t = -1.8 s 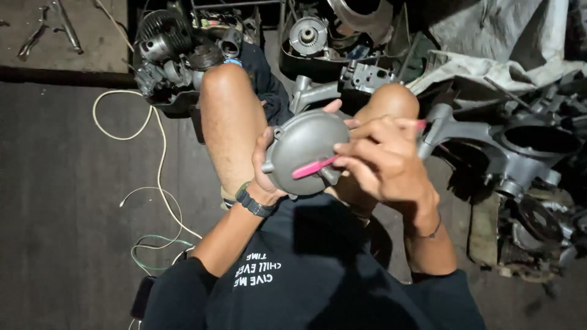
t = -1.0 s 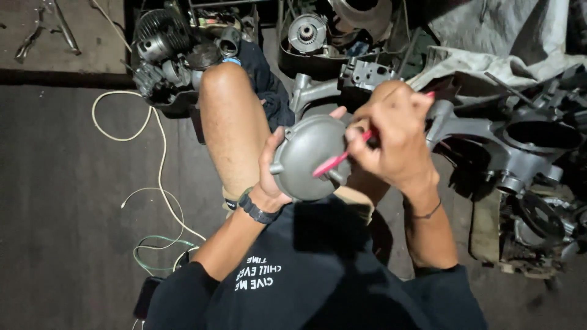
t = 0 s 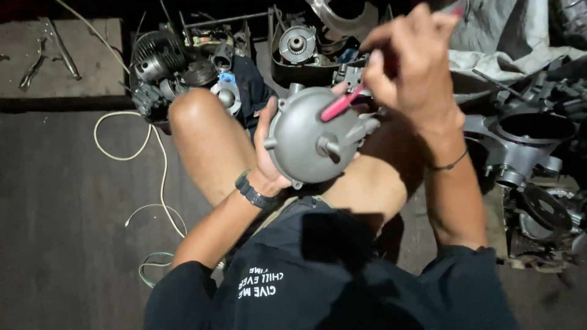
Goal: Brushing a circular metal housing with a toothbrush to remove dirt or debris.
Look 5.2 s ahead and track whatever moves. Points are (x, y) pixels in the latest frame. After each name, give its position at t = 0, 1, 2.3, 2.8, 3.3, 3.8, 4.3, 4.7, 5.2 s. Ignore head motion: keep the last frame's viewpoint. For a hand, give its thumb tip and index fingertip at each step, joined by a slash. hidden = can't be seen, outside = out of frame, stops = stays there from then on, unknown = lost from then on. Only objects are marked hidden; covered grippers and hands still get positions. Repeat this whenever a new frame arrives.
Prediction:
round gray metal housing: (313, 136) (323, 125) stops
pink and red toothbrush: (358, 92) (354, 112) (358, 91) (360, 95) (338, 120) (354, 90) (356, 85) (352, 95) (356, 89)
left hand: (274, 98)/(340, 86) (289, 87)/(338, 91) (284, 87)/(347, 86) (284, 88)/(349, 84) (287, 93)/(331, 95) (283, 85)/(345, 86) (281, 85)/(340, 83) (278, 86)/(335, 87) (287, 92)/(336, 88)
right hand: (376, 57)/(369, 46) (361, 71)/(361, 63) (376, 51)/(370, 45) (371, 54)/(368, 54) (334, 78)/(338, 76) (351, 50)/(386, 62) (346, 48)/(371, 52) (357, 49)/(355, 37) (360, 45)/(361, 34)

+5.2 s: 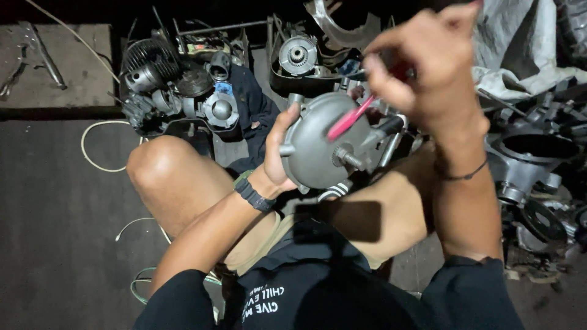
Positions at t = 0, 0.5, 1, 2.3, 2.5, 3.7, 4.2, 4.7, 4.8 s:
round gray metal housing: (327, 140) (327, 146) (325, 143) (317, 143) (317, 140) (272, 114) (277, 117) (270, 114) (267, 113)
pink and red toothbrush: (366, 105) (343, 141) (354, 122) (337, 141) (367, 94) (308, 154) stops
left hand: (294, 106)/(342, 103) (291, 110)/(333, 113) (292, 109)/(335, 110) (286, 105)/(326, 108) (281, 101)/(344, 93) (212, 96)/(273, 48) (216, 99)/(277, 52) (208, 97)/(271, 49) (202, 99)/(267, 47)
right hand: (371, 61)/(372, 51) (338, 99)/(340, 94) (357, 79)/(355, 71) (325, 98)/(334, 98) (364, 52)/(385, 49) (320, 165)/(333, 175) (312, 156)/(324, 159) (316, 163)/(328, 165) (323, 156)/(336, 161)

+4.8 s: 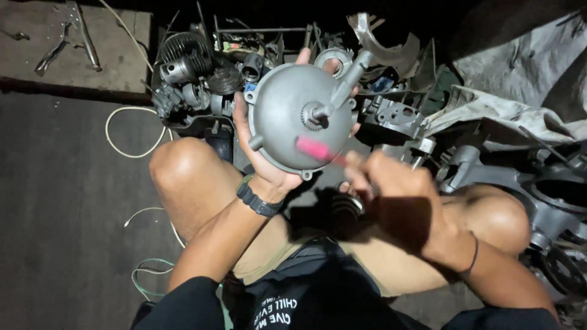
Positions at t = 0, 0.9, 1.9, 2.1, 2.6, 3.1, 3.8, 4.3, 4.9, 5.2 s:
round gray metal housing: (301, 116) (289, 121) (295, 126) (292, 124) (292, 125) (293, 125) (304, 131) (307, 136) (308, 141) (314, 143)
pink and red toothbrush: (340, 159) (359, 147) (380, 121) (385, 115) (368, 135) (369, 142) (370, 129) (374, 125) (350, 152) (348, 155)
left hand: (239, 95)/(309, 51) (224, 99)/(306, 46) (228, 106)/(311, 52) (224, 100)/(308, 49) (224, 103)/(308, 50) (228, 103)/(306, 48) (240, 111)/(324, 56) (244, 108)/(327, 62) (249, 111)/(330, 73) (254, 119)/(338, 78)
right hand: (354, 167)/(366, 173) (370, 158)/(379, 160) (393, 130)/(399, 129) (398, 125)/(409, 130) (380, 145)/(393, 163) (379, 155)/(392, 160) (383, 144)/(389, 144) (382, 140)/(392, 135) (362, 164)/(371, 168) (361, 170)/(369, 168)

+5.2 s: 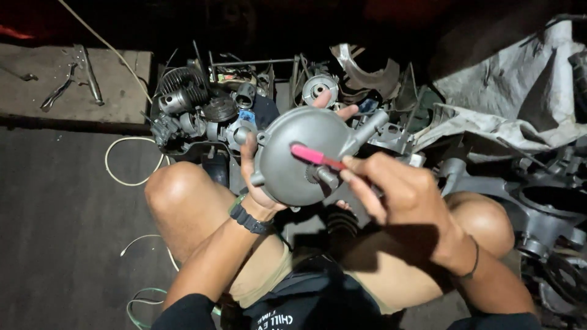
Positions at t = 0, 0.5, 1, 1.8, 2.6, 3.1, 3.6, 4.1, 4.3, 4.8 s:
round gray metal housing: (305, 156) (313, 160) (314, 158) (315, 157) (319, 157) (321, 159) (319, 162) (321, 175) (321, 177) (330, 179)
pink and red toothbrush: (338, 165) (347, 163) (348, 173) (342, 177) (352, 181) (355, 177) (360, 155) (376, 142) (372, 154) (380, 147)
left hand: (248, 136)/(326, 95) (274, 150)/(338, 100) (284, 174)/(334, 99) (293, 190)/(329, 100) (299, 196)/(331, 104) (301, 200)/(333, 106) (299, 196)/(334, 104) (289, 182)/(354, 119) (288, 181)/(357, 124) (300, 186)/(362, 129)
right hand: (350, 179)/(357, 177) (363, 176)/(369, 173) (363, 189)/(363, 177) (357, 194)/(363, 187) (363, 198)/(372, 196) (371, 191)/(377, 192) (373, 171)/(385, 173) (389, 144)/(390, 139) (379, 157)/(387, 153) (385, 148)/(396, 143)

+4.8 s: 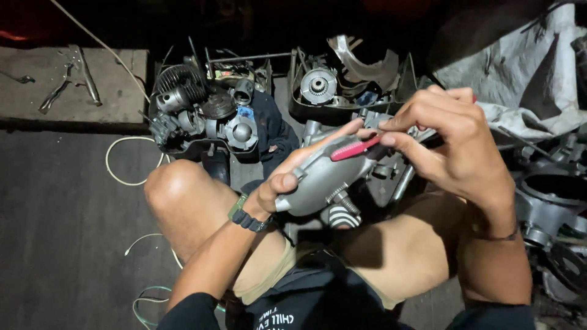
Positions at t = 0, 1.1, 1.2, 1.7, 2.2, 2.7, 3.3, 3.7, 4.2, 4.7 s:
round gray metal housing: (325, 175) (329, 174) (325, 171) (298, 152) (306, 154) (297, 142) (284, 131) (287, 134) (268, 119) (250, 114)
pink and red toothbrush: (374, 141) (378, 133) (391, 127) (385, 131) (351, 145) (348, 137) (315, 186) (322, 158) (335, 144) (333, 163)
left hand: (294, 183)/(357, 123) (295, 170)/(354, 125) (287, 165)/(354, 120) (247, 141)/(321, 88) (258, 136)/(328, 96) (247, 123)/(305, 80) (224, 115)/(284, 72) (227, 114)/(290, 74) (205, 105)/(267, 59) (189, 104)/(250, 57)
right hand: (380, 142)/(390, 136) (385, 137)/(389, 134) (401, 129)/(406, 127) (398, 145)/(393, 133) (367, 148)/(363, 143) (359, 144)/(356, 136) (332, 202)/(347, 202) (338, 186)/(337, 178) (360, 165)/(362, 157) (356, 178)/(357, 175)

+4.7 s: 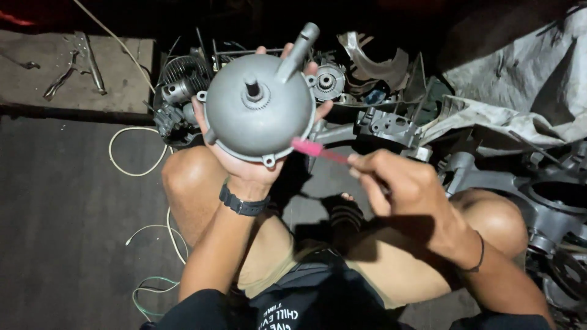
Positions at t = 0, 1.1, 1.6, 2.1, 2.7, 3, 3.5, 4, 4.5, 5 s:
round gray metal housing: (258, 106) (257, 106) (263, 109) (266, 114) (270, 127) (274, 127) (279, 131) (292, 135) (297, 144) (299, 142)
pink and red toothbrush: (340, 159) (336, 155) (338, 158) (357, 149) (367, 156) (366, 161) (366, 160) (369, 152) (375, 155) (376, 154)
left hand: (197, 95)/(260, 49) (192, 97)/(256, 49) (203, 97)/(244, 63) (205, 93)/(274, 53) (213, 96)/(290, 61) (216, 96)/(293, 62) (222, 95)/(303, 67) (242, 93)/(326, 73) (247, 100)/(331, 83) (249, 98)/(331, 80)
right hand: (364, 175)/(364, 171) (358, 172)/(358, 165) (359, 173)/(359, 167) (381, 162)/(378, 162) (381, 163)/(396, 169) (381, 168)/(397, 168) (381, 163)/(398, 165) (368, 154)/(385, 151) (372, 156)/(392, 142) (371, 155)/(392, 140)

